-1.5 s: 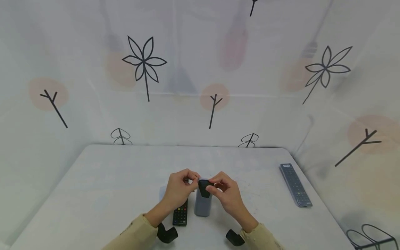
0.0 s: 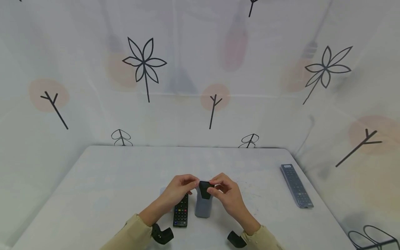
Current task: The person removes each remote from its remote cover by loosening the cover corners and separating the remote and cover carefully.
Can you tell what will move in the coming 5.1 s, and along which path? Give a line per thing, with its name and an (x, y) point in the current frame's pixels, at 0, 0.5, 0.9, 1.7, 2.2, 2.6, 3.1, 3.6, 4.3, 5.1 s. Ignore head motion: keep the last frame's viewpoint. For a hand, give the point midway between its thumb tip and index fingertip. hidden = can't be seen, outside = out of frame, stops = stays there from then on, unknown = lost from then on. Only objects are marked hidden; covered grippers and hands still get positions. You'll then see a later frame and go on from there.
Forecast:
left hand: (205, 183) (204, 183) (204, 183) (203, 184) (204, 186) (205, 188) (204, 189) (203, 190) (202, 192) (202, 198)
right hand: (214, 188) (214, 189) (214, 189) (217, 188) (217, 188) (216, 188) (215, 190) (217, 191) (217, 194) (216, 199)

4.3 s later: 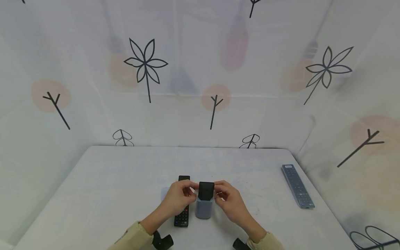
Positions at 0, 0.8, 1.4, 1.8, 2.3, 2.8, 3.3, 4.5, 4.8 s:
left hand: (203, 192) (203, 198) (204, 202) (203, 203) (202, 206) (202, 207) stops
right hand: (218, 194) (217, 199) (217, 203) (216, 204) (215, 205) (216, 206) (215, 208) (217, 201) (218, 195)

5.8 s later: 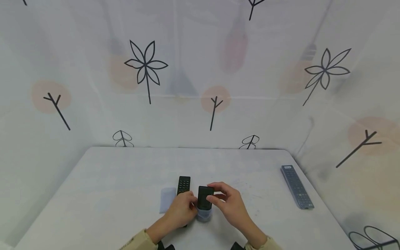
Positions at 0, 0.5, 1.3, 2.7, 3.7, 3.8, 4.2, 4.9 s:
black remote with red power button: (205, 202) (207, 201) (207, 198) (211, 187) (213, 186) stops
translucent bluish remote cover: (204, 215) (205, 214) (199, 209) (193, 187) (194, 183) stops
left hand: (202, 209) (204, 204) (205, 198) (196, 187) (193, 184) (193, 184) (191, 182) (188, 181)
right hand: (213, 192) (216, 190) (218, 188) (229, 183) (232, 185) (233, 185) (235, 185) (237, 184)

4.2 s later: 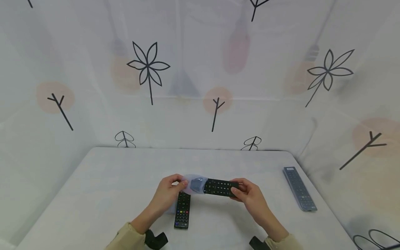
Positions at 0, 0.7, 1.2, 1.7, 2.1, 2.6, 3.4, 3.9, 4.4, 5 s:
black remote with red power button: (216, 187) (217, 187) (220, 188) (231, 185) (229, 190) (229, 197) (229, 206) (227, 207) stops
translucent bluish remote cover: (194, 184) (193, 183) (191, 184) (176, 179) (178, 179) (176, 185) (187, 191) (195, 200) stops
left hand: (193, 183) (190, 181) (186, 181) (173, 175) (177, 177) (181, 181) (193, 182) (202, 188) stops
right hand: (237, 186) (239, 185) (241, 186) (252, 185) (250, 184) (249, 185) (245, 188) (243, 189) (239, 188) (238, 186)

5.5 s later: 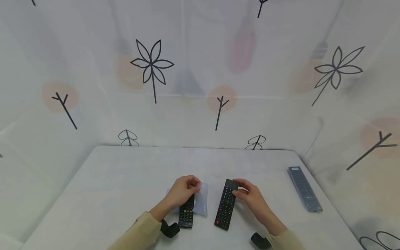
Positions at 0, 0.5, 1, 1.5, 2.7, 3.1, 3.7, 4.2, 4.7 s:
black remote with red power button: (227, 204) (223, 204) (218, 204) stops
right hand: (239, 187) (234, 187) (228, 187) (224, 187) (234, 186) (251, 183) (286, 181) (313, 185) (326, 190)

